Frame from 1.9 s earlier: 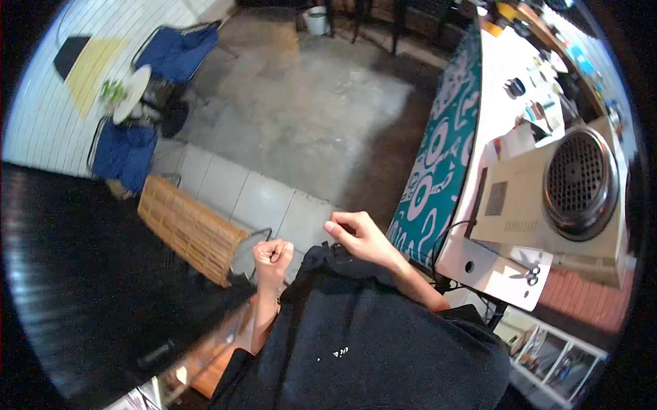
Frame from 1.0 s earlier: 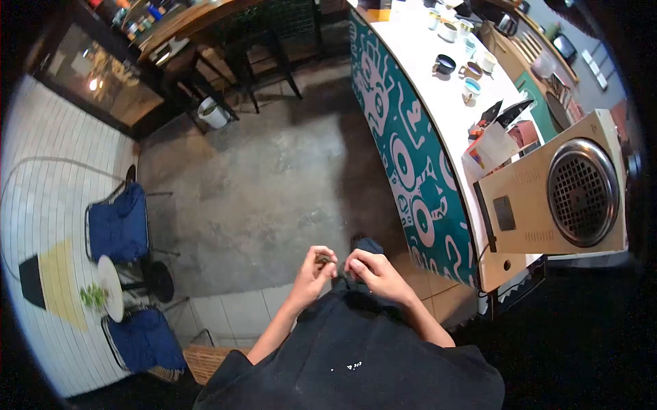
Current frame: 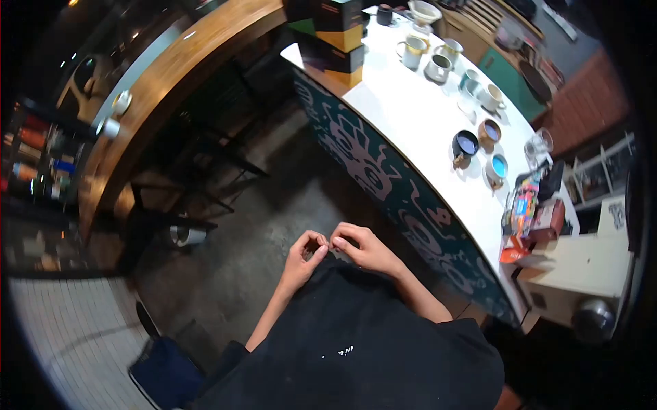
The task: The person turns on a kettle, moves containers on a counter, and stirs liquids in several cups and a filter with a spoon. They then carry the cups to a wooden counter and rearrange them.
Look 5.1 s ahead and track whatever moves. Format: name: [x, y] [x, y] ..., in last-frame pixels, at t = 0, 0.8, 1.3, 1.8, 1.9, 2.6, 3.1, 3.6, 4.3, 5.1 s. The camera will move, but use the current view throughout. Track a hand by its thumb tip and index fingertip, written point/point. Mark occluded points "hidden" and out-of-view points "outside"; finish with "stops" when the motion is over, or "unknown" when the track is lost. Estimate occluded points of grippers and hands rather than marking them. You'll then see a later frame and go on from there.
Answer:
black cup with gold handle: [465, 145] [465, 145] [465, 144] [463, 144] [463, 145] [434, 140] [313, 139] [152, 202] [88, 195] [80, 189]
white cup of blue drink with gold handle: [497, 168] [497, 168] [498, 168] [500, 166] [500, 167] [474, 154] [357, 121] [175, 171] [93, 170] [87, 170]
left hand: [326, 246]/[323, 245] [452, 169]/[446, 163] [464, 159]/[459, 161] [456, 150]/[455, 159] [454, 148]/[454, 158] [422, 143]/[422, 150] [300, 154]/[305, 160] [148, 219]/[155, 223] [87, 210]/[89, 211] [78, 199]/[80, 201]
right hand: [335, 241]/[335, 245] [499, 189]/[506, 186] [499, 181]/[495, 186] [500, 179]/[493, 183] [499, 179]/[493, 183] [480, 169]/[475, 177] [376, 127]/[378, 136] [184, 163]/[191, 169] [93, 158]/[99, 161] [88, 164]/[92, 168]

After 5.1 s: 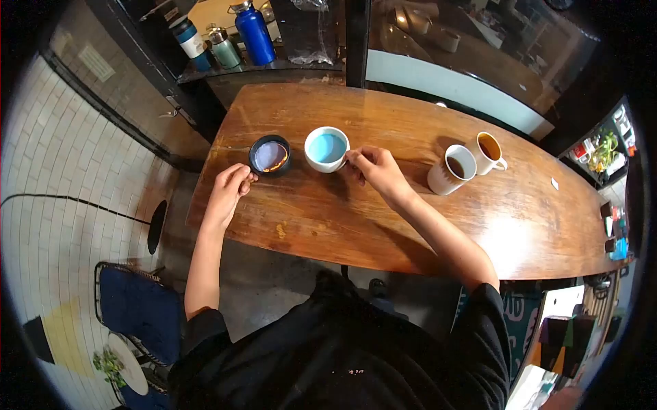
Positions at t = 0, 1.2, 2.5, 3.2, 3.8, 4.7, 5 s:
white cup of blue drink with gold handle: [326, 150] [317, 133] stops
tall white mug with gold band: [452, 170] [452, 170] [423, 130] [277, 100] stops
left hand: [248, 168]/[250, 177] [241, 153]/[244, 163] [278, 209]/[279, 209] [282, 222]/[280, 220] [282, 223]/[279, 223] [281, 217]/[281, 226] [284, 229]/[283, 238]
right hand: [348, 152]/[345, 164] [334, 135]/[333, 146] [413, 135]/[431, 101] [267, 109]/[271, 73] [269, 116]/[272, 76] [476, 168]/[488, 129] [473, 159]/[482, 130]

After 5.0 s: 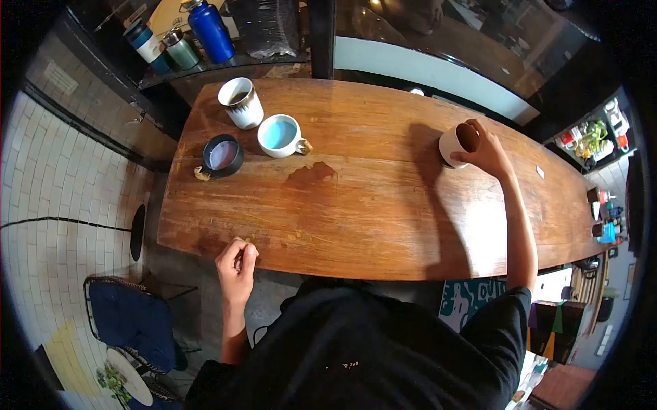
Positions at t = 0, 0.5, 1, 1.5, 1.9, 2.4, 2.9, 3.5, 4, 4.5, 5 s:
white mug with yellow interior: [459, 145] [347, 99] [314, 96] [315, 102] [316, 102] [321, 99] stops
left hand: [251, 246]/[251, 255] [240, 258]/[241, 267] [226, 268]/[227, 277] [228, 268]/[229, 277] [229, 269]/[230, 278] [227, 273]/[228, 282] [366, 330]/[352, 331] outside outside outside outside
right hand: [454, 155]/[464, 122] [349, 112]/[345, 73] [316, 109]/[312, 69] [313, 120]/[313, 72] [314, 120]/[317, 72] [334, 134]/[338, 94] [400, 386]/[414, 372] outside outside outside [513, 400]/[525, 398]

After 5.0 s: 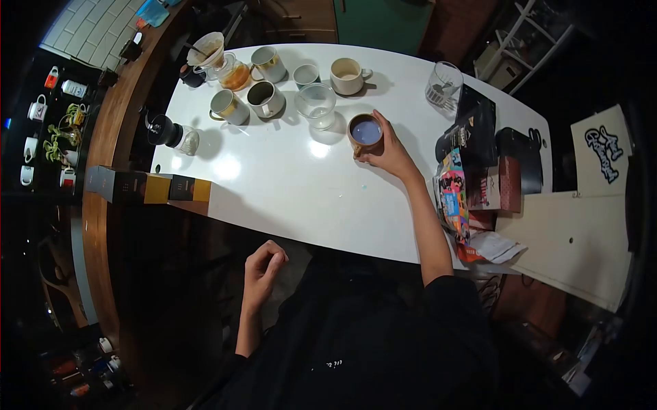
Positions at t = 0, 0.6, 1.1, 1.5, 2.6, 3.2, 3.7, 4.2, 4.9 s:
brown cup of purple drink: [365, 132] [365, 133] [328, 174] [212, 290] [125, 365] [129, 373] stops
left hand: [281, 254]/[283, 262] [284, 242]/[285, 251] [266, 257]/[272, 265] [204, 330]/[213, 333] [153, 394]/[155, 394] [145, 394]/[147, 394] stops
right hand: [361, 159]/[376, 112] [361, 154]/[370, 115] [322, 200]/[330, 149] [224, 309]/[192, 276] [132, 372]/[118, 365] [134, 380]/[121, 372] [134, 380]/[121, 371] [133, 379]/[120, 370] [126, 382]/[124, 381]

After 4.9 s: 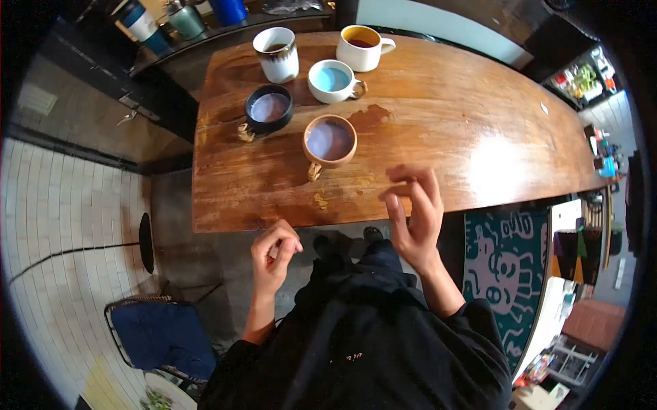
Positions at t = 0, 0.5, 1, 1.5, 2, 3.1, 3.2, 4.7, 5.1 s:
left hand: [292, 235]/[294, 244] [389, 294]/[379, 298] [442, 401]/[437, 399] outside outside outside outside outside outside
right hand: [385, 196]/[390, 186] [404, 303]/[412, 308] outside outside outside outside outside outside outside

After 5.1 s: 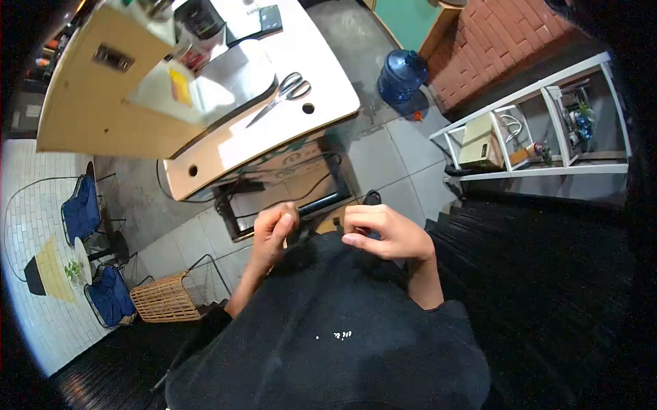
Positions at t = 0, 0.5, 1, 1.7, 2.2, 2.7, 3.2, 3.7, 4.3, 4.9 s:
left hand: [291, 215]/[288, 230] [344, 177]/[342, 197] [421, 110]/[408, 132] [470, 47]/[471, 63] [425, 19]/[429, 35] outside outside outside outside outside
right hand: [345, 242]/[354, 235] [394, 192]/[397, 187] [460, 113]/[461, 115] [495, 47]/[493, 49] [449, 11]/[449, 14] outside outside outside outside outside

